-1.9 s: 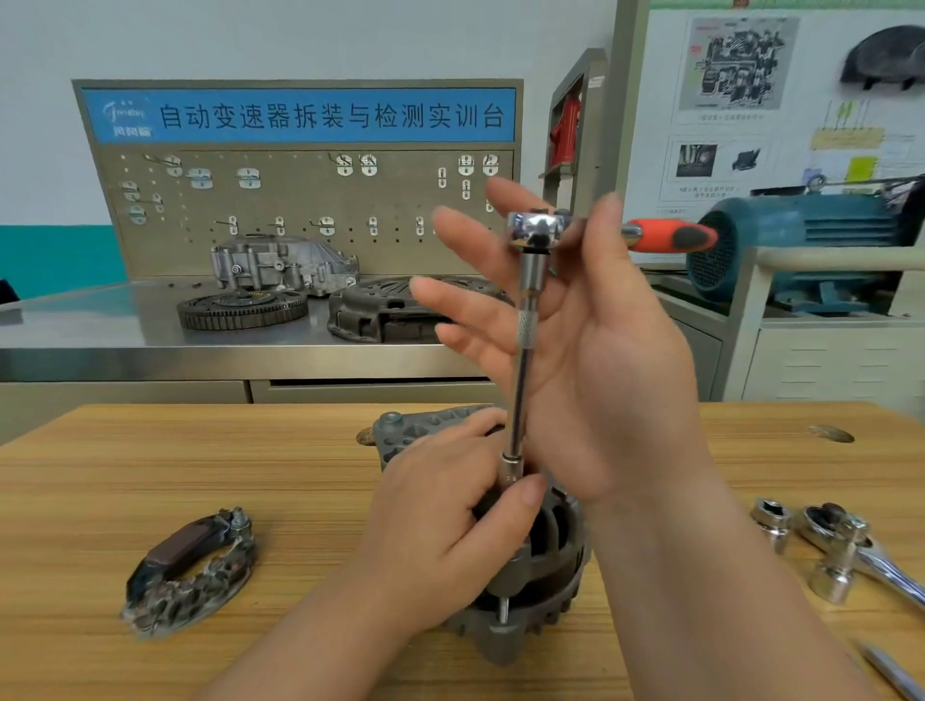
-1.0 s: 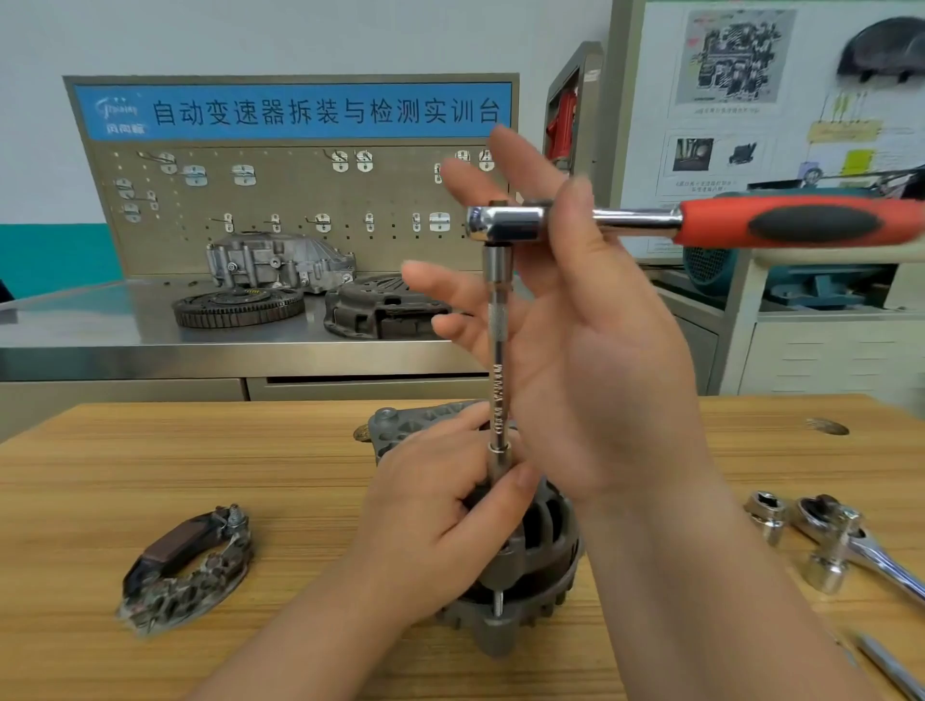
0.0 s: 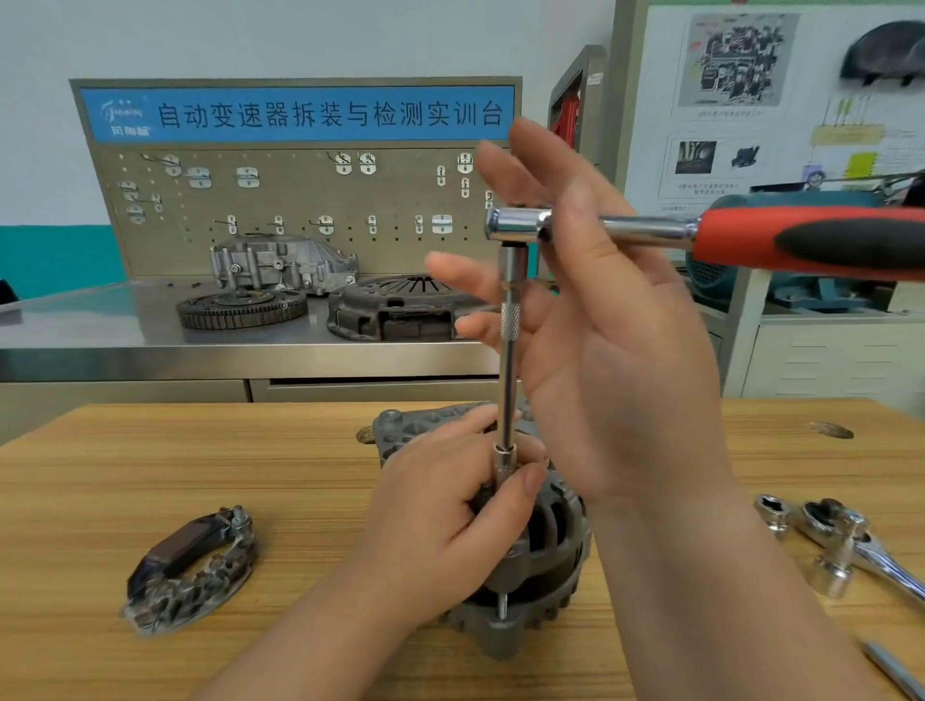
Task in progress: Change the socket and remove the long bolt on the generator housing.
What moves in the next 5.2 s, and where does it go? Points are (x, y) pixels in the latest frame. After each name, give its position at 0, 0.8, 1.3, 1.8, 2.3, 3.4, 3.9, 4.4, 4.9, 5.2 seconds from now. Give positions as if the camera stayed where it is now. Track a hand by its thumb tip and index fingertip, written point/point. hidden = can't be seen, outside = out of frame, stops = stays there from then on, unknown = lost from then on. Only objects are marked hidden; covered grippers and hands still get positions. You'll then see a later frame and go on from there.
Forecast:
red-handled ratchet wrench with extension and socket: (523, 224) (511, 224) (536, 223) (541, 222) (539, 222) (538, 221) (547, 220) (541, 220) (539, 219) (521, 218)
right hand: (554, 190)/(502, 137) (551, 188)/(476, 176) (588, 187)/(475, 176) (597, 187)/(474, 186) (587, 191)/(468, 194) (595, 183)/(486, 170) (592, 194)/(496, 187) (592, 190)/(494, 184) (587, 194)/(487, 176) (554, 190)/(507, 142)

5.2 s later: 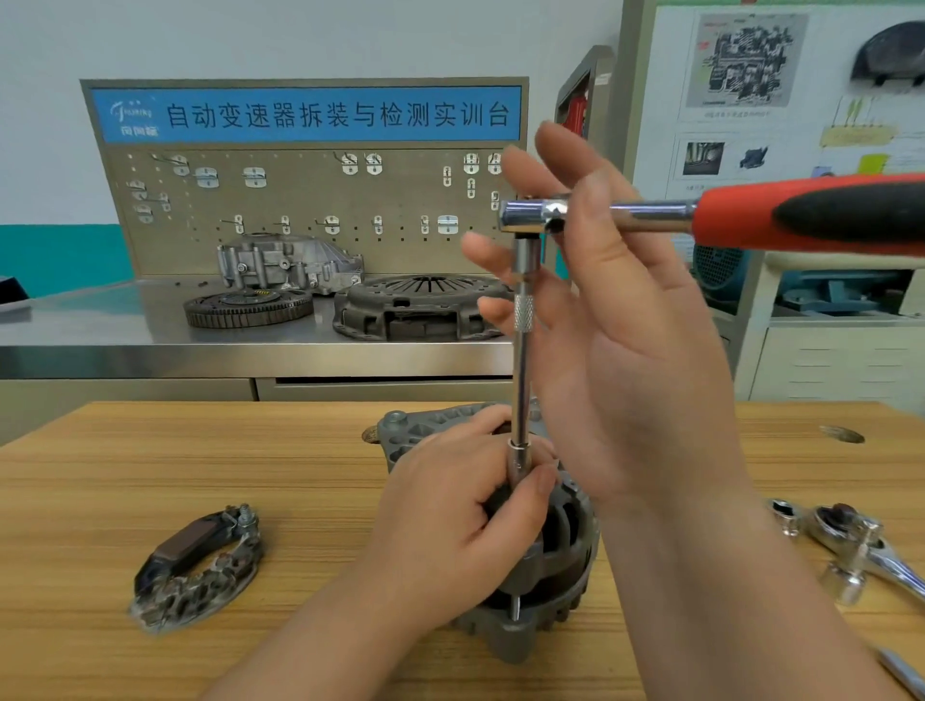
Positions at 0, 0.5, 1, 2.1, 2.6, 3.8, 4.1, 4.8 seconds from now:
left hand: (548, 453)/(526, 506) (542, 453)/(515, 511) (546, 447)/(514, 509) (554, 452)/(545, 496) (551, 453)/(541, 505) (554, 460)/(530, 511) (551, 459)/(548, 507) (551, 458)/(555, 522)
right hand: (571, 188)/(523, 139) (569, 181)/(520, 138) (558, 190)/(517, 138) (574, 182)/(529, 146) (556, 198)/(524, 142) (597, 182)/(519, 148) (566, 191)/(529, 135) (582, 171)/(517, 146)

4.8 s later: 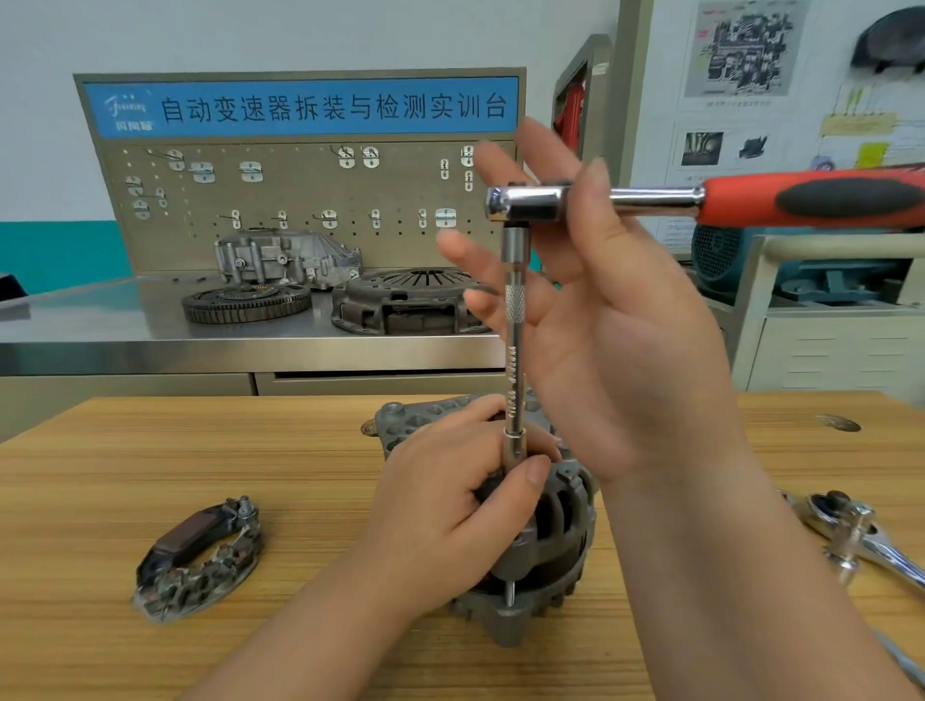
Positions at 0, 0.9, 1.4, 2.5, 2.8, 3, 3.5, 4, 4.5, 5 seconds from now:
red-handled ratchet wrench with extension and socket: (532, 202) (520, 205) (516, 205) (551, 204) (530, 205) (538, 204) (536, 203) (524, 204) (530, 205) (540, 204)
left hand: (545, 445)/(548, 507) (538, 438)/(505, 499) (539, 444)/(519, 493) (556, 449)/(537, 497) (553, 455)/(548, 492) (551, 452)/(531, 500) (551, 449)/(526, 493) (549, 443)/(557, 506) (554, 446)/(552, 506) (553, 453)/(515, 501)
right hand: (570, 159)/(507, 134) (538, 188)/(510, 123) (538, 178)/(497, 120) (609, 162)/(521, 123) (560, 174)/(510, 128) (588, 160)/(521, 118) (579, 173)/(527, 129) (565, 175)/(509, 135) (574, 161)/(511, 119) (589, 164)/(527, 118)

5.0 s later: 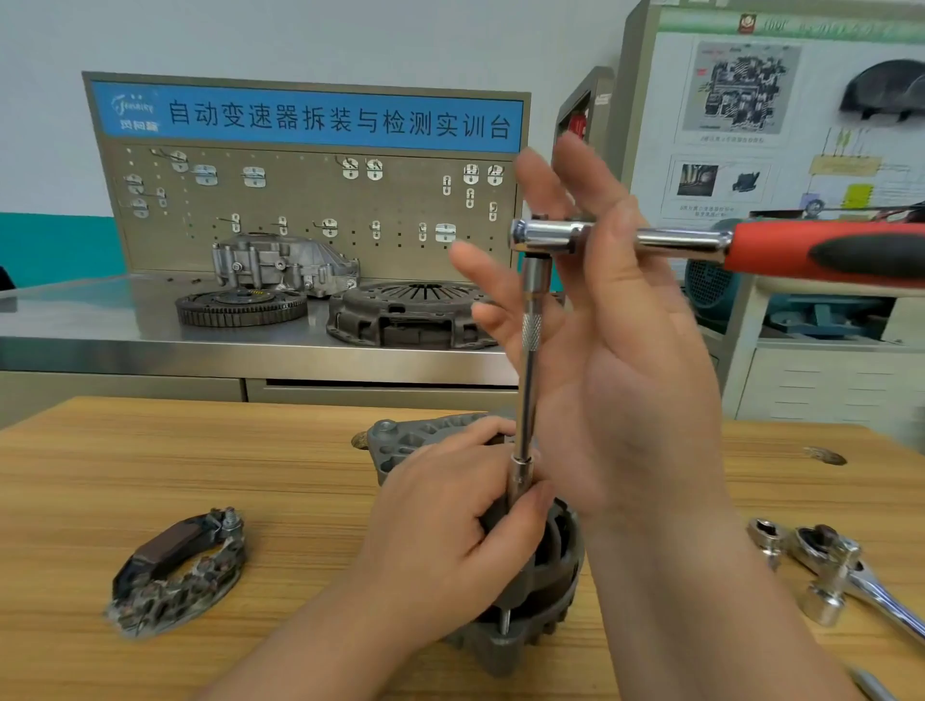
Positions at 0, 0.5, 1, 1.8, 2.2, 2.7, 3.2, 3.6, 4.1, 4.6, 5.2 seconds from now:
left hand: (550, 479)/(511, 527) (552, 477)/(521, 522) (551, 475)/(517, 523) (548, 470)/(520, 528) (552, 474)/(516, 529) (546, 475)/(506, 524) (549, 476)/(507, 524) (551, 472)/(510, 522) (546, 473)/(517, 516) (554, 476)/(536, 525) (556, 474)/(515, 517)
right hand: (602, 201)/(543, 153) (630, 197)/(531, 171) (603, 194)/(527, 158) (574, 204)/(528, 170) (627, 218)/(521, 188) (595, 206)/(518, 173) (591, 201)/(523, 163) (586, 198)/(538, 152) (586, 204)/(551, 149) (582, 208)/(538, 153) (613, 205)/(520, 173)

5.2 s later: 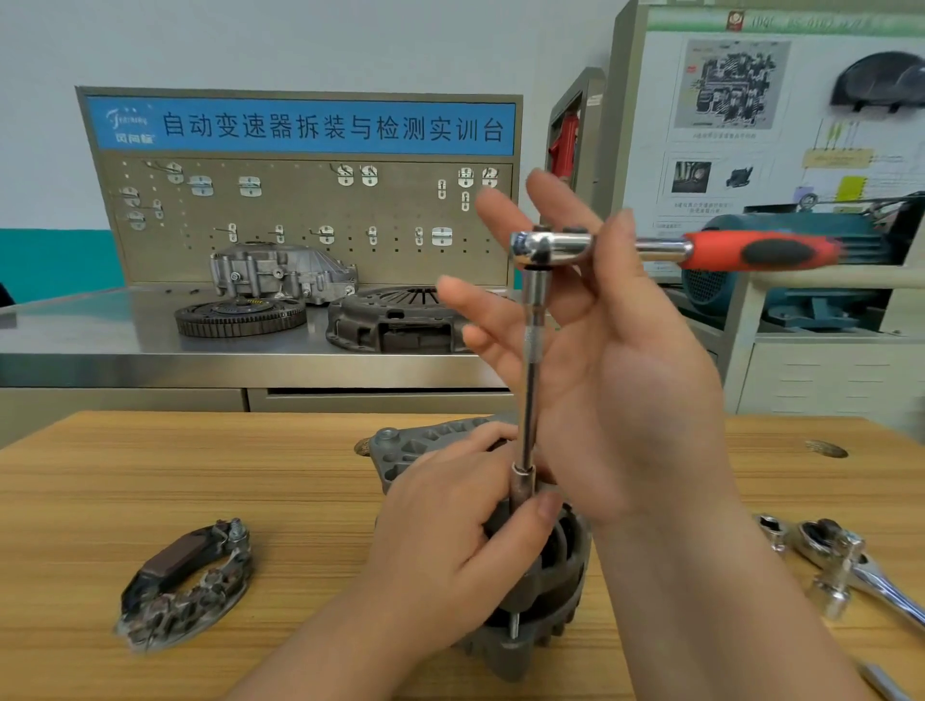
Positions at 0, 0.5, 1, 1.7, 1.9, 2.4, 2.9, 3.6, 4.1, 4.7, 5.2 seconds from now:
red-handled ratchet wrench with extension and socket: (549, 249) (544, 248) (548, 245) (539, 247) (528, 249) (530, 250) (533, 249) (549, 247) (549, 246) (553, 248) (544, 250)
left hand: (559, 478)/(520, 522) (549, 471)/(512, 528) (558, 476)/(532, 533) (551, 476)/(527, 516) (549, 476)/(539, 522) (548, 474)/(544, 523) (550, 473)/(530, 526) (564, 472)/(536, 525) (555, 483)/(545, 533) (561, 477)/(526, 528) (553, 476)/(516, 527)
right hand: (607, 215)/(514, 185) (601, 212)/(504, 187) (597, 203)/(531, 171) (583, 209)/(505, 191) (544, 235)/(517, 164) (550, 235)/(517, 181) (543, 232)/(522, 176) (593, 209)/(529, 164) (586, 215)/(536, 158) (619, 215)/(515, 182) (600, 209)/(510, 180)

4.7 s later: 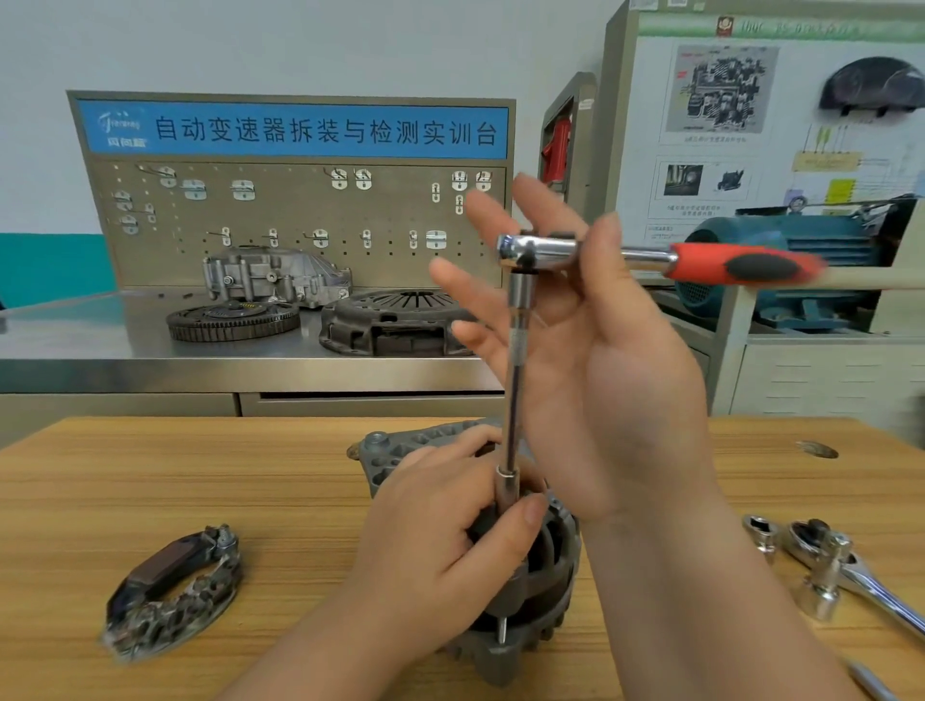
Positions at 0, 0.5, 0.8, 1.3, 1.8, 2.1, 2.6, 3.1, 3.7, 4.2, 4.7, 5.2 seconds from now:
red-handled ratchet wrench with extension and socket: (535, 252) (525, 254) (518, 252) (523, 251) (518, 251) (519, 250) (516, 251) (509, 251) (522, 251) (518, 250) (512, 250) (509, 249)
left hand: (546, 481)/(512, 532) (539, 480)/(503, 531) (533, 477)/(513, 525) (543, 478)/(529, 529) (541, 478)/(525, 529) (530, 480)/(505, 526) (530, 476)/(502, 526) (530, 473)/(510, 526) (534, 475)/(514, 525) (540, 481)/(542, 543) (538, 475)/(559, 534) (532, 478)/(506, 518)
right hand: (597, 219)/(496, 186) (578, 212)/(491, 184) (536, 230)/(506, 163) (547, 227)/(514, 163) (540, 230)/(513, 165) (562, 213)/(500, 195) (567, 222)/(484, 189) (549, 212)/(497, 182) (542, 224)/(503, 164) (534, 227)/(501, 162) (531, 236)/(500, 167) (532, 236)/(501, 174)

